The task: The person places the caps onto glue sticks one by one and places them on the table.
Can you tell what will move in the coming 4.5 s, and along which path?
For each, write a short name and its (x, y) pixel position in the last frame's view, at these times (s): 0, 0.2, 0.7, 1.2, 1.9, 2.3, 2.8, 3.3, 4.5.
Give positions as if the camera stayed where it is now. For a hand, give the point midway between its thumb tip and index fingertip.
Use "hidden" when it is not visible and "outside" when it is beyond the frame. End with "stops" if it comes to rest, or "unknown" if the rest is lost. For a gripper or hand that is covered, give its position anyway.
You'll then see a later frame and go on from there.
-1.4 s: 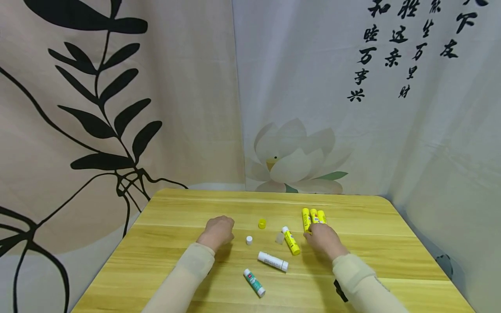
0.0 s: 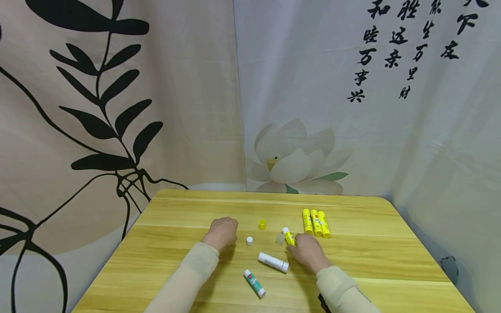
yellow glue stick: (291, 241) (292, 241) (292, 241) (292, 241) (296, 243) (298, 242) (299, 241) (299, 239) (301, 238)
left hand: (230, 236) (230, 236) (231, 236) (232, 235) (236, 238) (239, 237) (241, 236) (248, 231) (261, 227)
right hand: (289, 247) (289, 247) (289, 247) (292, 247) (296, 250) (297, 250) (297, 248) (299, 244) (301, 243)

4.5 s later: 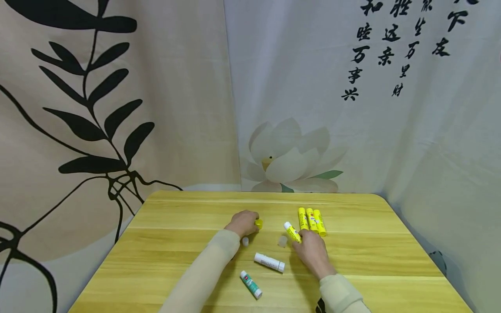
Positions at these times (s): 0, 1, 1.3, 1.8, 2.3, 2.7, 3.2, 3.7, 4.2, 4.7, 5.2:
yellow glue stick: (294, 235) (294, 237) (294, 237) (294, 236) (292, 235) (291, 235) (289, 236) (285, 238) (283, 240) stops
yellow glue stick cap: (259, 223) (255, 223) (255, 222) (254, 222) (255, 221) (256, 222) (256, 225) (260, 230) (264, 233) (265, 235) (265, 237)
left hand: (255, 224) (251, 222) (251, 222) (250, 225) (252, 225) (252, 225) (255, 228) (259, 231) (262, 234) (263, 236) (264, 240)
right hand: (294, 239) (293, 241) (294, 241) (294, 241) (292, 239) (291, 240) (288, 240) (285, 242) (283, 243) (282, 244) (280, 245)

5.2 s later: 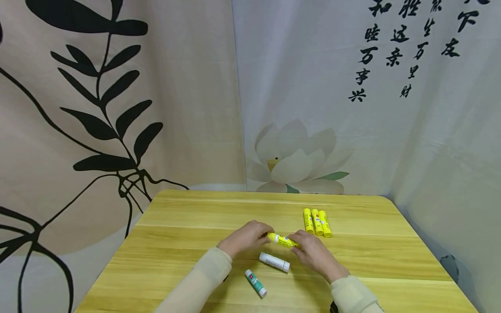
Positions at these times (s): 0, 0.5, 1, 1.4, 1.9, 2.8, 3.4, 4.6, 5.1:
yellow glue stick: (287, 242) (285, 242) (283, 242) (284, 242) (285, 240) (296, 232) (320, 226) (341, 225) (339, 225)
yellow glue stick cap: (272, 237) (271, 235) (271, 237) (271, 236) (272, 233) (286, 224) (313, 218) (337, 217) (335, 216)
left hand: (270, 239) (270, 238) (269, 239) (270, 238) (271, 236) (261, 232) (248, 232) (238, 230) (237, 230)
right hand: (285, 244) (284, 243) (282, 244) (282, 243) (283, 243) (295, 236) (317, 226) (340, 232) (337, 231)

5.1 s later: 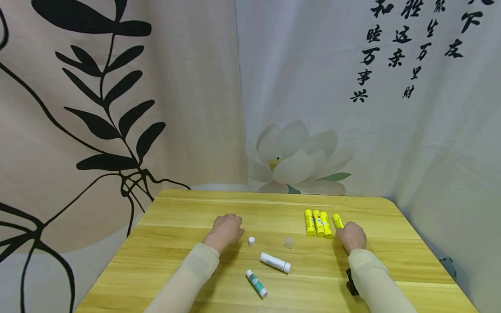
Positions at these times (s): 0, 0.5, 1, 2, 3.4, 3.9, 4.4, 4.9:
right hand: (339, 233) (339, 232) (340, 231) (337, 224) (304, 230) (289, 242) (274, 259) (272, 266)

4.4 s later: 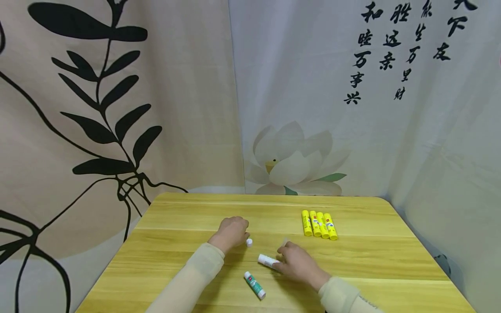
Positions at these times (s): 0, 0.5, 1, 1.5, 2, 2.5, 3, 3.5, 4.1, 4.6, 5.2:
white glue stick: (272, 263) (272, 264) (273, 264) (273, 262) (280, 259) (290, 252) (304, 247) (310, 248) (311, 248) (310, 248) (304, 247)
clear glue stick cap: (286, 242) (286, 242) (286, 242) (286, 242) (286, 242) (286, 242) (286, 242) (286, 242) (286, 244) (279, 242) (270, 239)
left hand: (243, 235) (244, 235) (245, 234) (243, 233) (245, 233) (250, 236) (267, 237) (282, 241) (280, 249) (271, 247) (263, 243)
right hand: (272, 260) (270, 267) (271, 269) (271, 268) (277, 266) (288, 257) (301, 253) (306, 253) (308, 254) (307, 254) (301, 252)

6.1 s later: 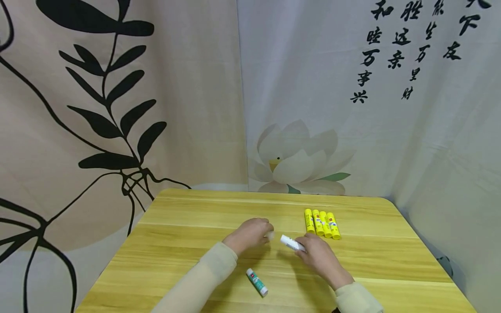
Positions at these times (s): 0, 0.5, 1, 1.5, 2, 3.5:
white glue stick: (294, 244) (290, 245) (288, 245) (288, 248) (286, 246) (318, 229)
clear glue stick cap: (271, 236) (274, 237) (276, 240) (277, 242) (276, 240) (311, 221)
left hand: (266, 238) (269, 240) (272, 243) (271, 244) (270, 242) (248, 232)
right hand: (292, 249) (288, 249) (287, 250) (284, 252) (282, 251) (315, 236)

